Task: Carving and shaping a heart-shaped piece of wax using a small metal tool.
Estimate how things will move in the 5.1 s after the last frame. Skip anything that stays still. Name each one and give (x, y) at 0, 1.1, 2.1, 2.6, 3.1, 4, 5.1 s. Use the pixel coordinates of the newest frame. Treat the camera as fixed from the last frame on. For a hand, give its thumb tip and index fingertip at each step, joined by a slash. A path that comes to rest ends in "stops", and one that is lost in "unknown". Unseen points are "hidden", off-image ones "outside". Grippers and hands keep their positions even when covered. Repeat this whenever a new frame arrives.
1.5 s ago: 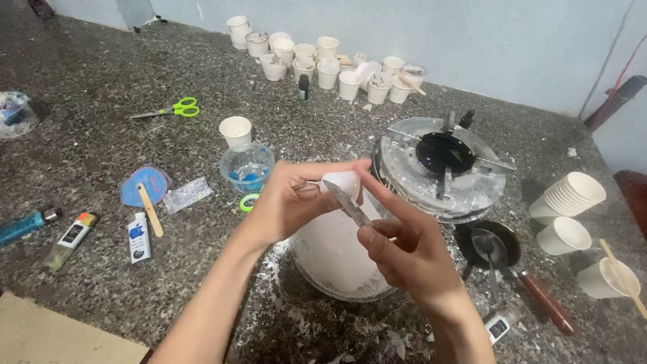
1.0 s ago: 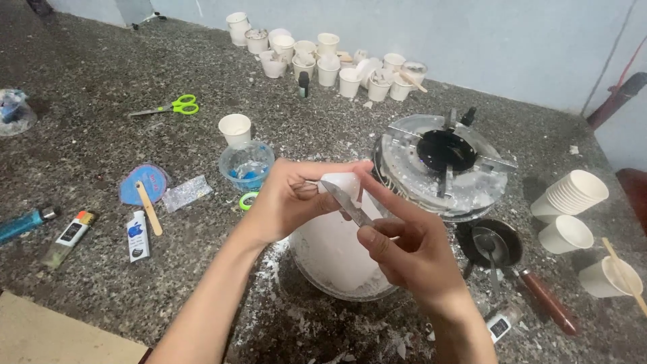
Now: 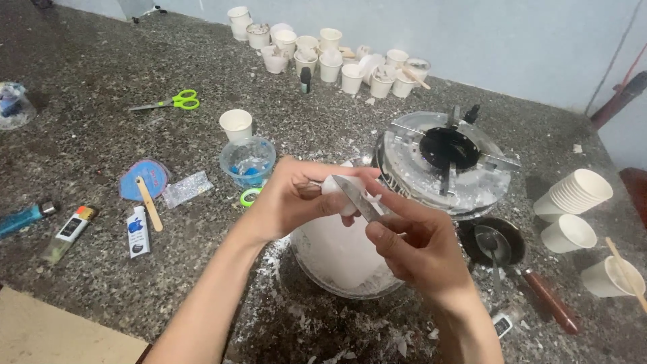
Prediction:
small white wax heart with wick: (342, 190) (341, 191) (347, 178) (362, 179) (381, 175) (386, 195) (379, 179)
knife with yellow-orange handle: (371, 213) (370, 223) (400, 244) (421, 226) (431, 205) (425, 209) (423, 212)
left hand: (353, 202)/(373, 176) (342, 206)/(367, 182) (354, 191)/(363, 157) (374, 194)/(372, 158) (371, 189)/(378, 149) (386, 214)/(384, 177) (370, 186)/(363, 158)
right hand: (371, 231)/(365, 179) (367, 233)/(356, 183) (386, 212)/(376, 167) (378, 204)/(385, 213) (405, 189)/(399, 176) (405, 195)/(398, 179) (392, 206)/(393, 196)

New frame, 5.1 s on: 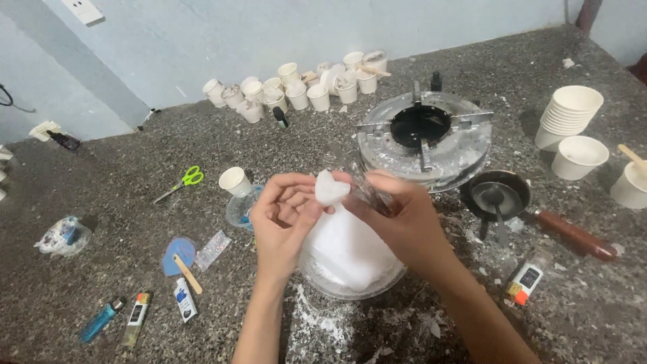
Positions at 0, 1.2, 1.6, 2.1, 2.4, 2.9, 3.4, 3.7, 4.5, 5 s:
small white wax heart with wick: (331, 189) (309, 179) (303, 177) (315, 181) (314, 177) (324, 181) (328, 182) (328, 184) (327, 191) (315, 182)
knife with yellow-orange handle: (378, 202) (370, 183) (365, 191) (372, 185) (348, 205) (349, 203) (353, 197) (353, 197) (354, 191) (348, 194)
left hand: (321, 199)/(313, 177) (321, 192)/(297, 166) (314, 189)/(292, 165) (331, 195)/(306, 169) (325, 196)/(310, 175) (329, 204)/(312, 181) (330, 205)/(310, 185) (331, 203)/(309, 185) (337, 205)/(315, 181) (330, 195)/(309, 174)
right hand: (347, 208)/(350, 198) (353, 168)/(341, 150) (352, 198)/(369, 235) (381, 160)/(352, 221) (337, 216)/(340, 175) (338, 213)/(337, 174) (340, 213)/(341, 179) (343, 210)/(345, 178) (346, 199)/(347, 177) (349, 192)/(333, 171)

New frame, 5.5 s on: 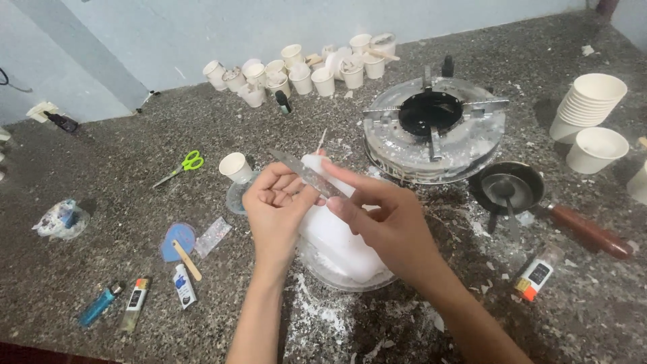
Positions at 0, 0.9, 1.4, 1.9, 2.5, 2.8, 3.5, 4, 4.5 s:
small white wax heart with wick: (314, 166) (315, 165) (313, 172) (309, 172) (310, 180) (313, 181) (316, 178) (317, 181) (318, 191)
knife with yellow-orange handle: (339, 196) (342, 197) (344, 200) (340, 201) (339, 202) (340, 200) (343, 207) (343, 209) (352, 197)
left hand: (320, 186)/(309, 173) (316, 183)/(309, 180) (313, 189)/(306, 153) (320, 187)/(308, 163) (320, 187)/(316, 166) (324, 189)/(323, 174) (322, 184)/(313, 148) (321, 183)/(316, 149) (325, 188)/(320, 154)
right hand: (332, 203)/(325, 163) (335, 206)/(332, 164) (333, 210)/(326, 168) (331, 213)/(324, 181) (331, 218)/(324, 177) (336, 213)/(326, 181) (329, 216)/(328, 150) (330, 217)/(328, 159) (339, 206)/(328, 170)

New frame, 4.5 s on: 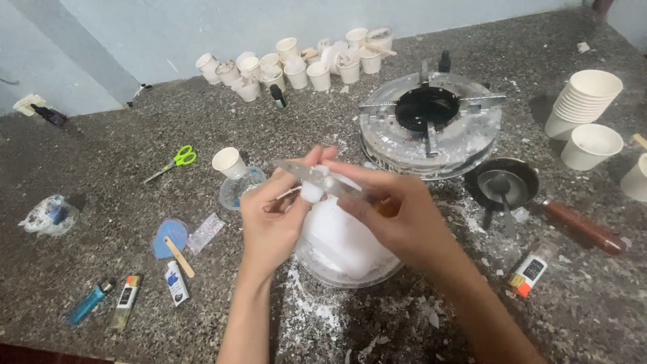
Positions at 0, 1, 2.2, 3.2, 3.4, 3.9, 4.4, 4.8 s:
small white wax heart with wick: (314, 186) (310, 180) (316, 187) (294, 171) (287, 166) (290, 158) (292, 164) (302, 169)
knife with yellow-orange handle: (349, 193) (343, 205) (354, 192) (334, 207) (332, 214) (330, 208) (332, 202) (334, 201)
left hand: (321, 183)/(316, 148) (312, 181)/(311, 146) (324, 184)/(331, 160) (299, 186)/(298, 139) (281, 173)/(287, 128) (279, 162)/(285, 125) (298, 170)/(302, 147) (298, 171)/(319, 153)
right hand: (336, 201)/(324, 165) (332, 215)/(322, 164) (349, 202)/(331, 172) (324, 217)/(308, 146) (323, 225)/(307, 164) (316, 218)/(301, 180) (323, 211)/(312, 166) (326, 214)/(317, 178)

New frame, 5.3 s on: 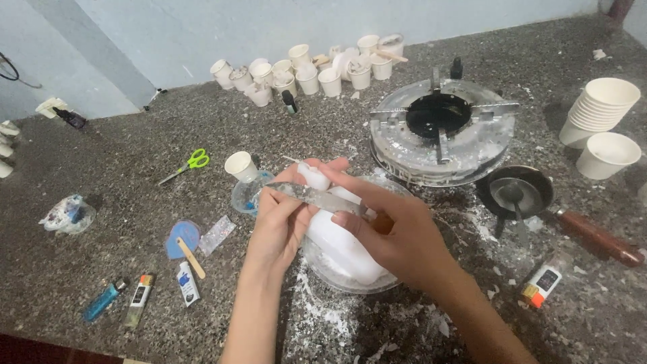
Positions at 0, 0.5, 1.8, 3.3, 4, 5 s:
small white wax heart with wick: (313, 176) (316, 176) (319, 178) (292, 173) (318, 171) (311, 171)
knife with yellow-orange handle: (347, 207) (348, 204) (353, 202) (353, 192) (356, 186) (347, 209)
left hand: (317, 189)/(326, 170) (316, 189)/(327, 171) (313, 190)/(327, 174) (290, 191)/(289, 168) (309, 180)/(314, 174) (312, 198)/(289, 138)
right hand: (340, 216)/(324, 172) (343, 216)/(334, 179) (344, 214)/(339, 183) (355, 198)/(337, 204) (353, 188)/(329, 202) (335, 216)/(328, 162)

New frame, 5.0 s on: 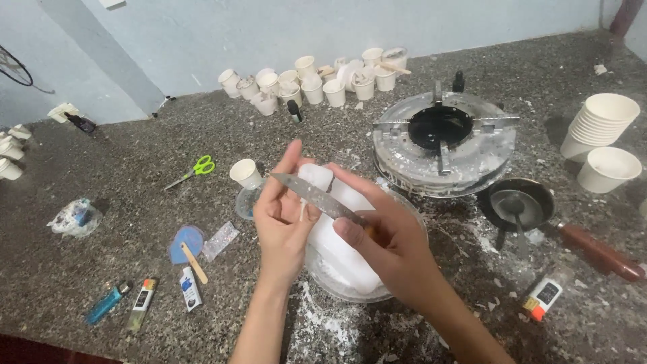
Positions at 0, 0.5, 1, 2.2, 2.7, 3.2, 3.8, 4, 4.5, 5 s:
small white wax heart with wick: (315, 179) (323, 183) (322, 184) (323, 188) (319, 181) (323, 195) (292, 176) (301, 177) (291, 172) (301, 181)
knife with yellow-orange handle: (349, 216) (351, 215) (351, 216) (356, 207) (349, 217) (356, 207) (344, 216) (350, 216) (352, 221) (377, 218)
left hand: (316, 205)/(295, 147) (335, 203)/(319, 169) (334, 200)/(316, 170) (337, 203)/(314, 171) (327, 195)/(312, 167) (343, 212)/(317, 175) (312, 193)/(292, 156) (308, 197)/(296, 148) (271, 174)/(303, 158) (281, 180)/(311, 200)
right hand: (338, 222)/(332, 171) (338, 224)/(333, 171) (341, 224)/(330, 173) (352, 214)/(339, 163) (344, 224)/(331, 167) (349, 218)/(335, 174) (340, 211)/(316, 195) (344, 206)/(314, 199) (344, 211)/(317, 196) (358, 200)/(333, 177)

